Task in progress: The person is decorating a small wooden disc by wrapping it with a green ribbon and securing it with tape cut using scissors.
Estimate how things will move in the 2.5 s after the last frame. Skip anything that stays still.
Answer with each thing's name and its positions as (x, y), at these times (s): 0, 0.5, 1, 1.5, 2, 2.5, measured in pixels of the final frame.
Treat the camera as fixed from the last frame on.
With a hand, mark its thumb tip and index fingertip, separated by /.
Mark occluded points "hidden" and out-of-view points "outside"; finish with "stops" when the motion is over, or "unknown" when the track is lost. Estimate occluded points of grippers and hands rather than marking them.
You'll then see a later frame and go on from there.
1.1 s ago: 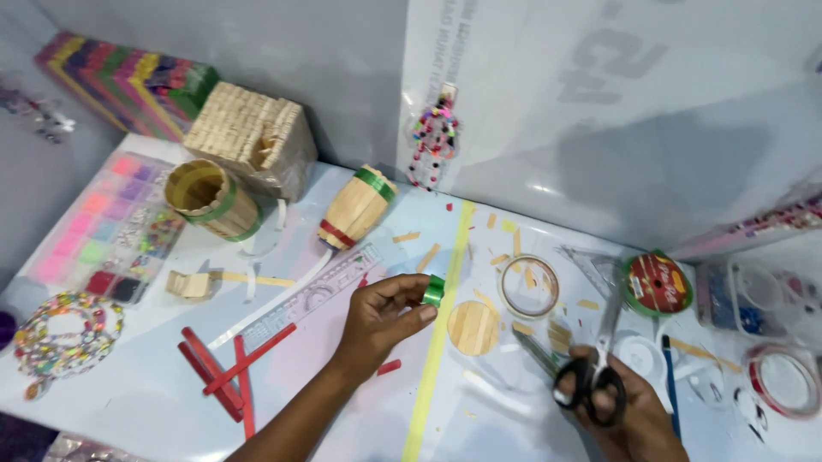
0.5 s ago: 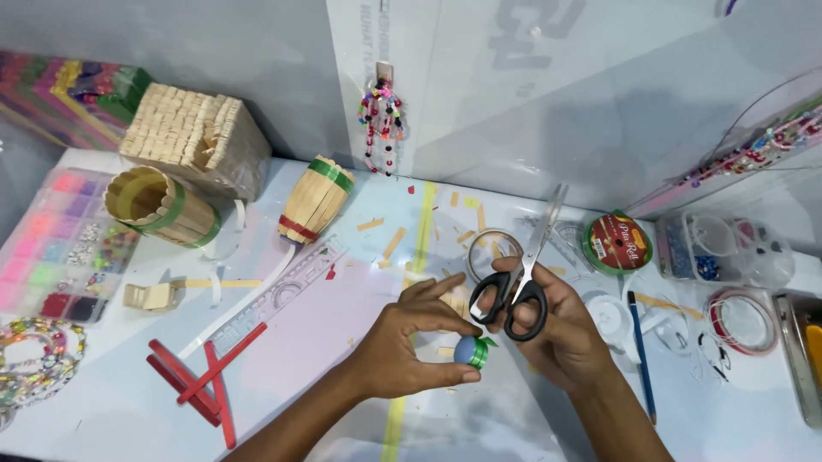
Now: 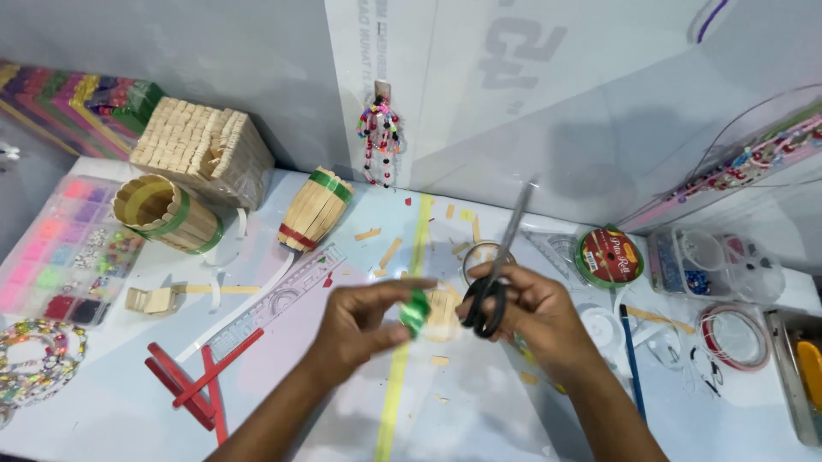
black-handled scissors: (495, 277) (429, 311) (401, 309) (421, 323) (453, 306) (513, 335)
small blue disc wrapped in green ribbon: (415, 313) (424, 292) (382, 282) (428, 304) (432, 307) (425, 298)
left hand: (416, 337)/(426, 302) (408, 287)/(436, 275) (364, 278)/(402, 274) (425, 320)/(432, 290) (435, 329)/(432, 286) (432, 320)/(428, 275)
right hand: (483, 304)/(469, 276) (435, 354)/(423, 311) (600, 366)/(588, 357) (435, 363)/(428, 328) (443, 349)/(441, 325) (514, 381)/(527, 325)

